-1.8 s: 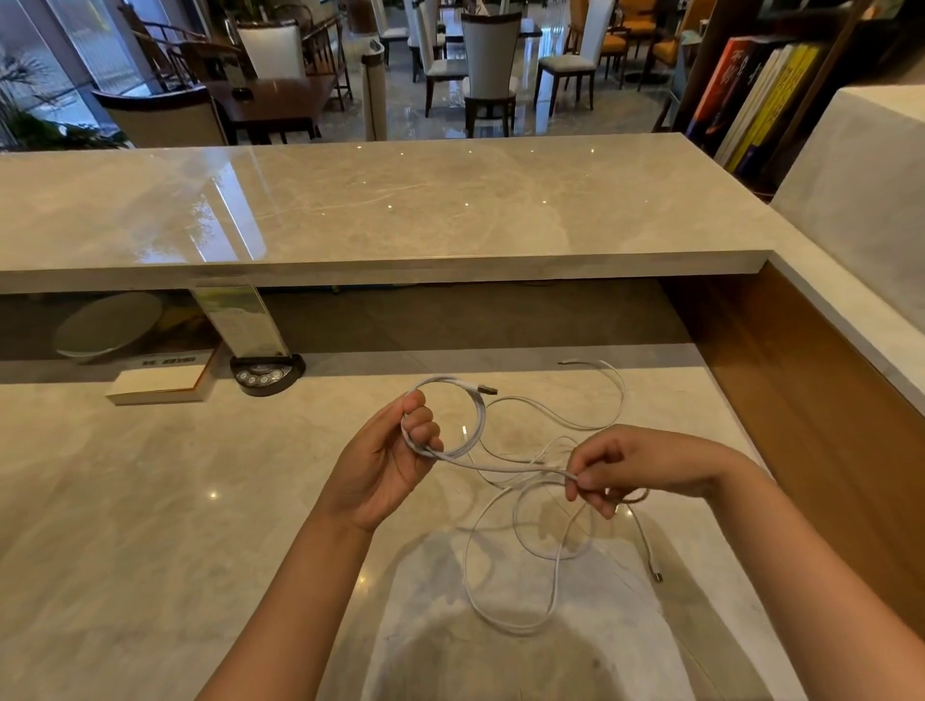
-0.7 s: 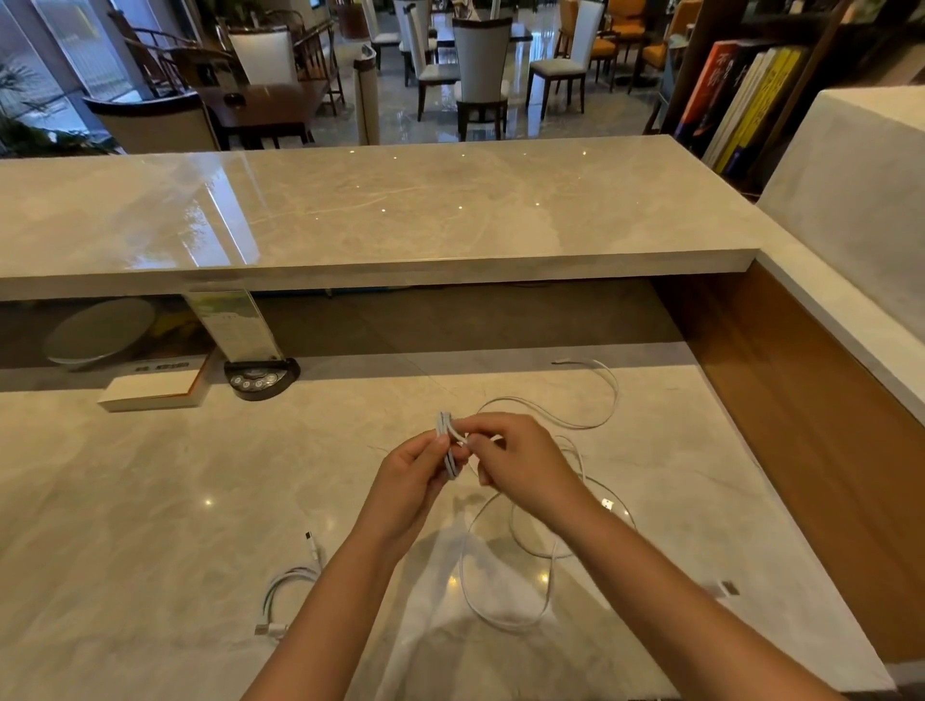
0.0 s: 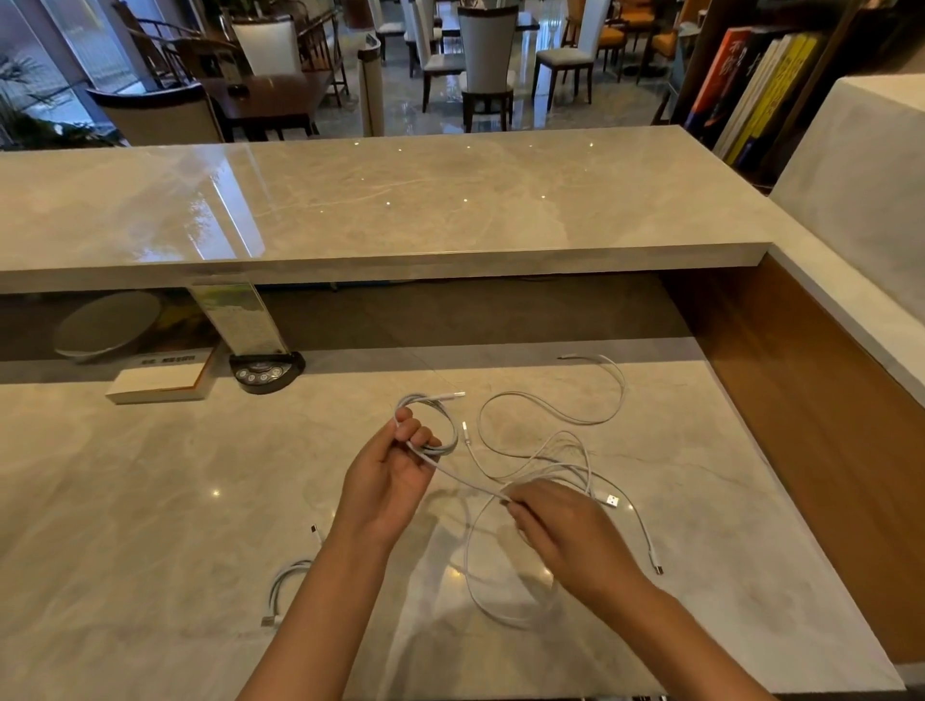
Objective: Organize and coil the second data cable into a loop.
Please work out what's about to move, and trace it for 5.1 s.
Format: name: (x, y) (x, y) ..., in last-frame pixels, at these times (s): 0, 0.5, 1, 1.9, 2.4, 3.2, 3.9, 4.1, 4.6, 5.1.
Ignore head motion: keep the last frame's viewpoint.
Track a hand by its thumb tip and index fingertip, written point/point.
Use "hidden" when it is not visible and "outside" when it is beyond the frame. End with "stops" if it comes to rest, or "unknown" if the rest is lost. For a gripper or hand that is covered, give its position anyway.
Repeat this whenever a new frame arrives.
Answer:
light gray USB data cable: (435, 437) (448, 433) (469, 442) (477, 434) (491, 457) (514, 440) (496, 440) (498, 439) (506, 456) (526, 457)
left hand: (404, 417)/(408, 414) (417, 409)/(418, 409) (447, 422)/(446, 427) (442, 420)/(446, 428) (453, 429)/(458, 442) (479, 424)/(505, 435) (454, 427)/(465, 441) (460, 423)/(469, 438) (474, 430)/(479, 448) (496, 430)/(502, 449)
right hand: (506, 502)/(494, 498) (599, 500)/(587, 513) (577, 453)/(586, 437) (527, 424)/(523, 418) (608, 390)/(607, 371) (529, 427)/(515, 437) (570, 420)/(558, 410) (568, 442)/(546, 434) (523, 445)/(516, 396) (522, 394)/(511, 392)

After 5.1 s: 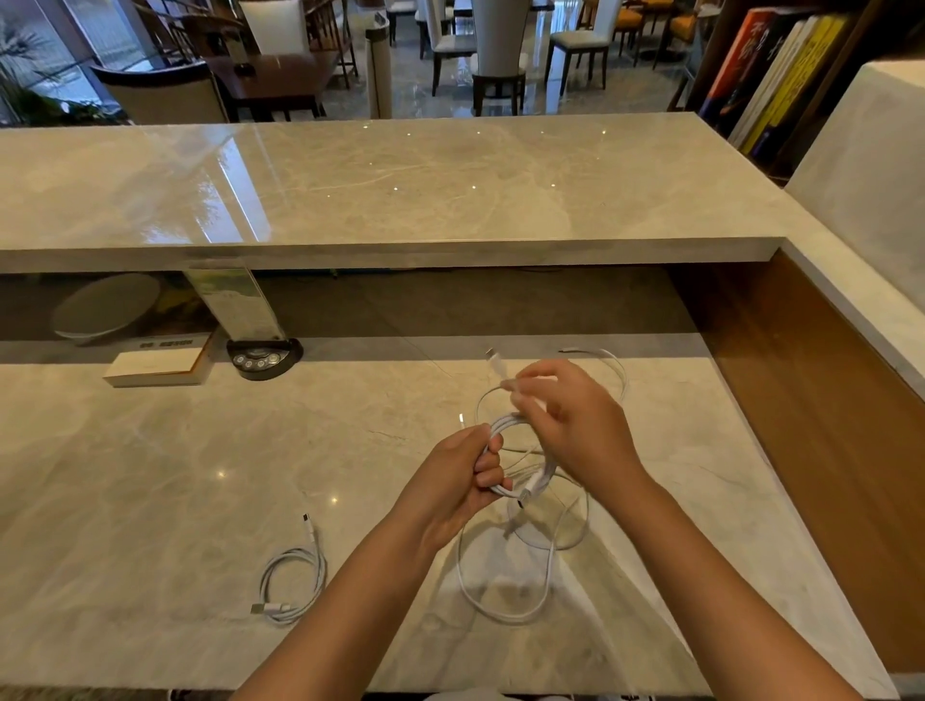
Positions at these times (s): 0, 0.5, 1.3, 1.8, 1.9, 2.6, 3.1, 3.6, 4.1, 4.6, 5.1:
light gray USB data cable: (520, 454) (512, 461) (504, 449) (508, 466) (511, 455) (502, 481) (507, 468) (506, 474) (498, 476) (504, 466) (499, 485)
left hand: (491, 424)/(495, 445) (492, 441)/(518, 441) (481, 433)/(500, 421) (491, 439)/(513, 422) (489, 432)/(511, 415) (493, 442)/(505, 434) (478, 433)/(508, 428) (489, 447)/(479, 445) (475, 440)/(467, 443) (481, 442)/(462, 448) (472, 450)/(466, 460)
right hand: (518, 389)/(507, 386) (522, 444)/(516, 444) (523, 430)/(519, 406) (540, 418)/(533, 399) (556, 407)/(548, 389) (535, 467)/(514, 476) (530, 441)/(511, 429) (524, 431)/(508, 424) (509, 448)/(494, 435) (507, 429)/(499, 424) (493, 453)/(487, 431)

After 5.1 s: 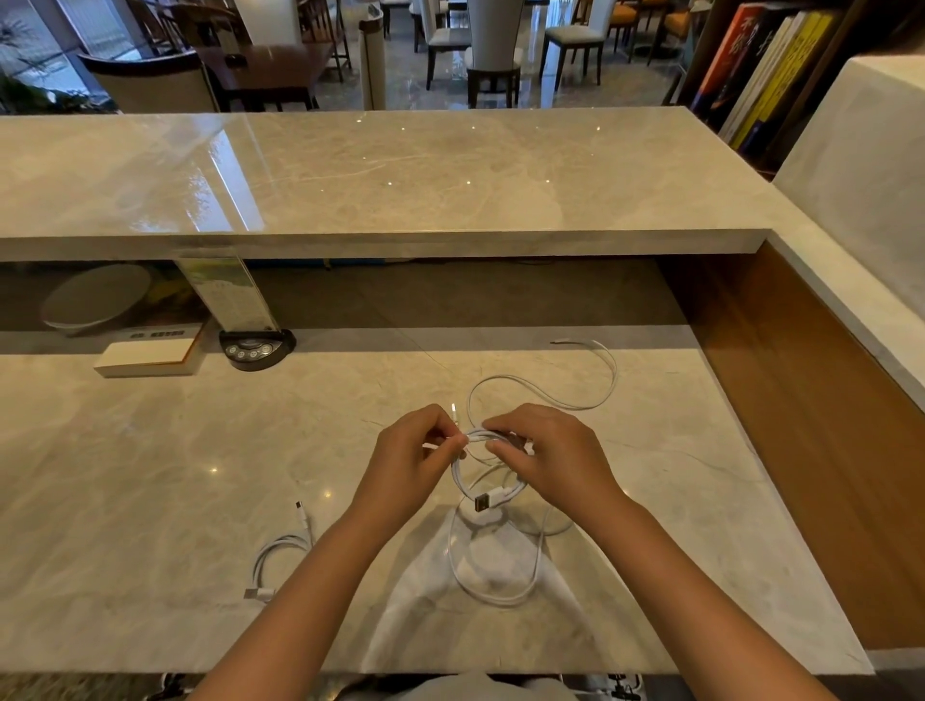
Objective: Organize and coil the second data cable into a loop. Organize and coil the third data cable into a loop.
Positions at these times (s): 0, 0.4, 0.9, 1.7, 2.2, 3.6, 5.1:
light gray USB data cable: (488, 467) (490, 454) (453, 454) (265, 557) (269, 567) (273, 560) (273, 560)
white USB data cable: (499, 535) (499, 535) (499, 535) (499, 535) (499, 535) (532, 501) (497, 443)
left hand: (463, 436)/(458, 445) (462, 454)/(481, 453) (440, 466)/(447, 454) (245, 555)/(248, 523) (253, 562)/(260, 535) (499, 502)/(513, 520) (479, 413)/(505, 421)
right hand: (484, 439)/(478, 417) (496, 432)/(503, 432) (476, 425)/(482, 435) (296, 540)/(304, 557) (302, 555)/(306, 577) (540, 529)/(535, 520) (561, 472)/(556, 455)

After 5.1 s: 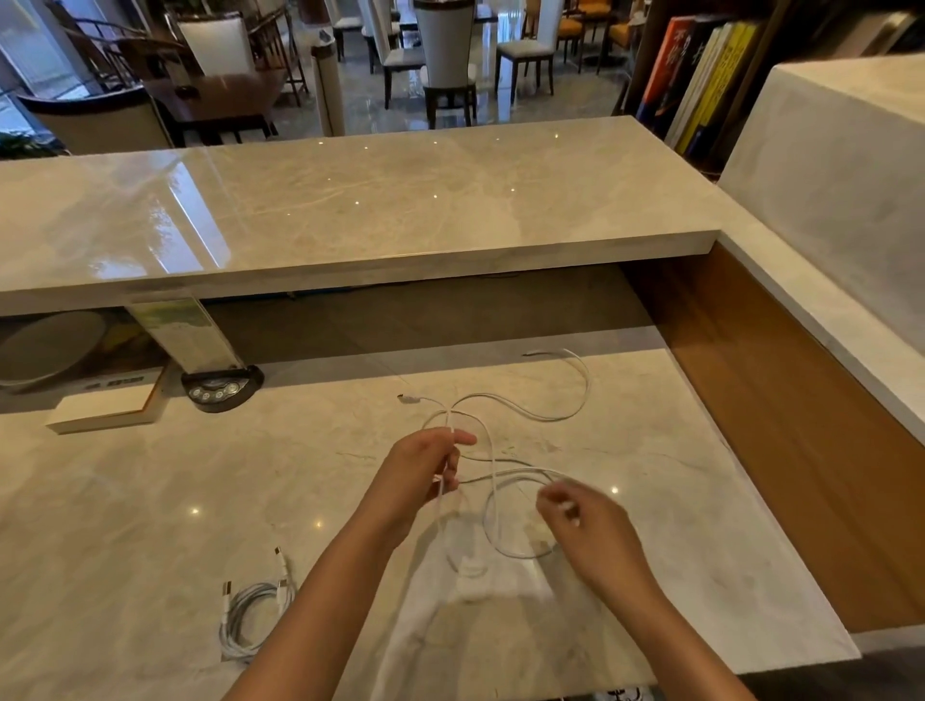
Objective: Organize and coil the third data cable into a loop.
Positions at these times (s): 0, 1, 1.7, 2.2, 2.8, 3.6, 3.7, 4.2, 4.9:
white USB data cable: (471, 470) (448, 454) (466, 472) (479, 457) (493, 459) (481, 458) (478, 461) (430, 465) (423, 474)
left hand: (453, 437)/(480, 443) (420, 431)/(440, 425) (458, 461)/(478, 483) (468, 459)/(467, 497) (451, 442)/(476, 451) (446, 439)/(471, 459) (440, 442)/(466, 457) (392, 426)/(424, 399) (383, 443)/(406, 457)
right hand: (540, 490)/(534, 473) (503, 483)/(486, 480) (482, 466)/(480, 406) (529, 451)/(492, 403) (498, 442)/(488, 416) (509, 404)/(507, 405) (507, 400)/(506, 402) (445, 479)/(416, 503) (497, 461)/(522, 476)

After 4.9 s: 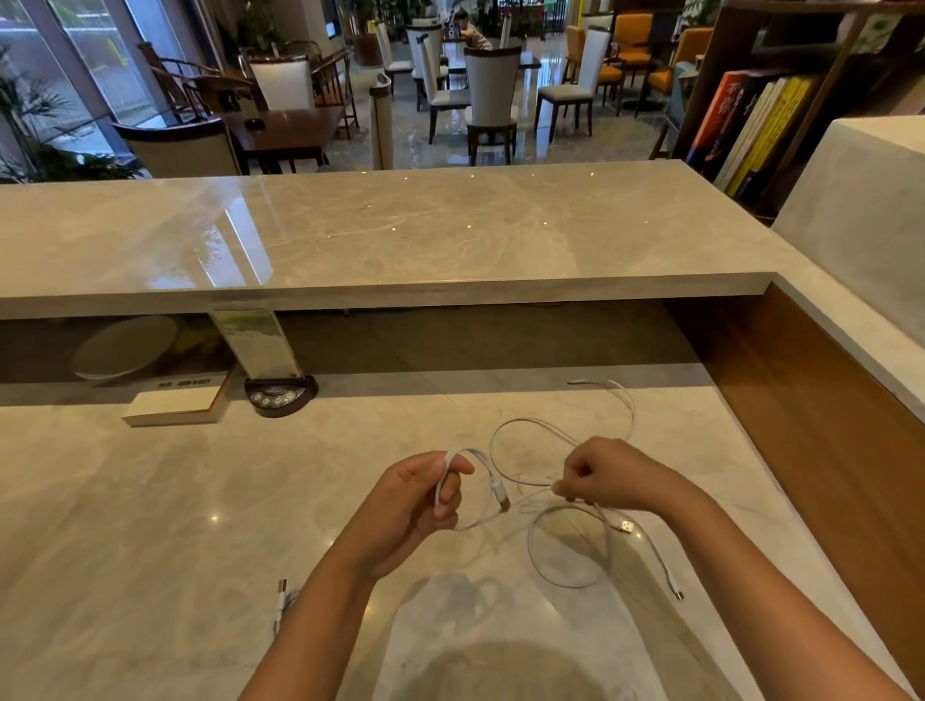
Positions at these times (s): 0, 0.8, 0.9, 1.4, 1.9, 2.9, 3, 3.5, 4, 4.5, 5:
white USB data cable: (477, 490) (467, 469) (472, 466) (426, 476) (461, 511) (441, 485) (438, 482) (423, 468) (475, 478) (485, 484) (489, 492)
left hand: (450, 455)/(473, 470) (459, 455)/(492, 459) (455, 456)/(485, 457) (398, 444)/(425, 422) (453, 487)/(478, 467) (431, 462)/(458, 445) (427, 461)/(453, 442) (397, 455)/(417, 424) (454, 467)/(472, 435) (467, 460)/(488, 435) (476, 468)/(495, 444)
right hand: (551, 484)/(576, 500) (452, 490)/(465, 518) (454, 491)/(477, 525) (536, 531)/(533, 561) (513, 421)/(543, 434) (450, 559)/(444, 526) (476, 607)/(447, 542) (541, 521)/(545, 532) (593, 468)/(611, 460) (581, 508)/(552, 488) (495, 520)/(522, 452)

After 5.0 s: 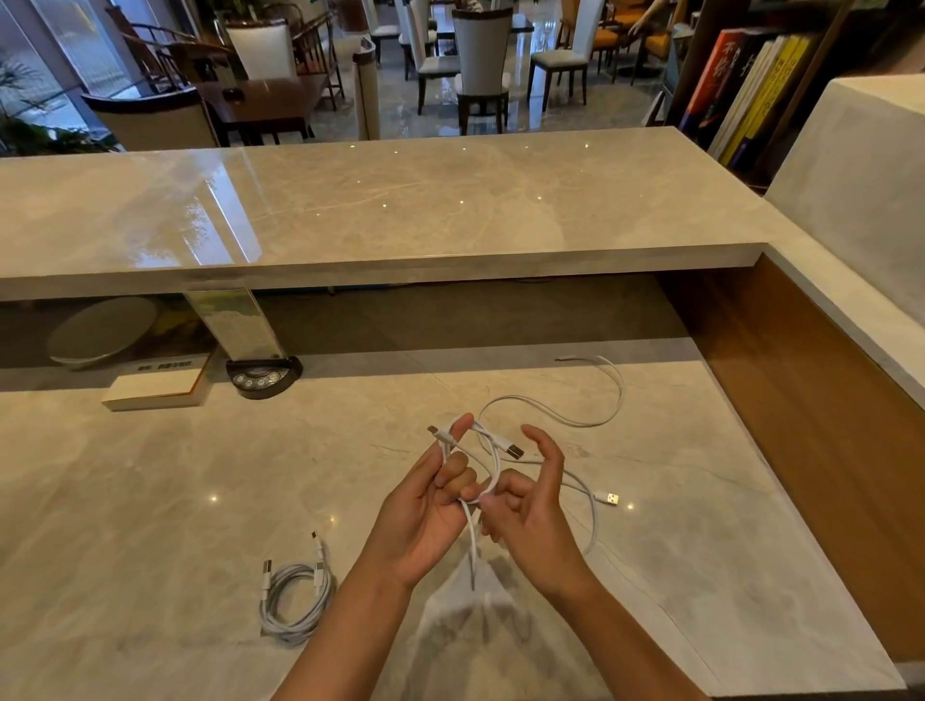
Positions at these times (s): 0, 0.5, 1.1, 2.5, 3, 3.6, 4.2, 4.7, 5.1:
white USB data cable: (471, 471) (471, 467) (471, 456) (500, 520) (496, 528) (516, 508) (492, 487) (493, 507) (515, 515)
left hand: (456, 447)/(478, 422) (452, 448)/(473, 424) (448, 434)/(471, 416) (500, 491)/(497, 476) (485, 491)/(493, 472) (495, 490)/(530, 481) (480, 478)/(468, 463) (476, 476)/(498, 480) (494, 485)/(519, 497)
right hand: (478, 499)/(504, 430) (532, 442)/(528, 444) (625, 442)/(611, 428) (496, 488)/(480, 469) (493, 481)/(476, 469) (491, 399)/(486, 403) (526, 485)/(522, 482) (512, 492)/(502, 465) (526, 491)/(503, 467)

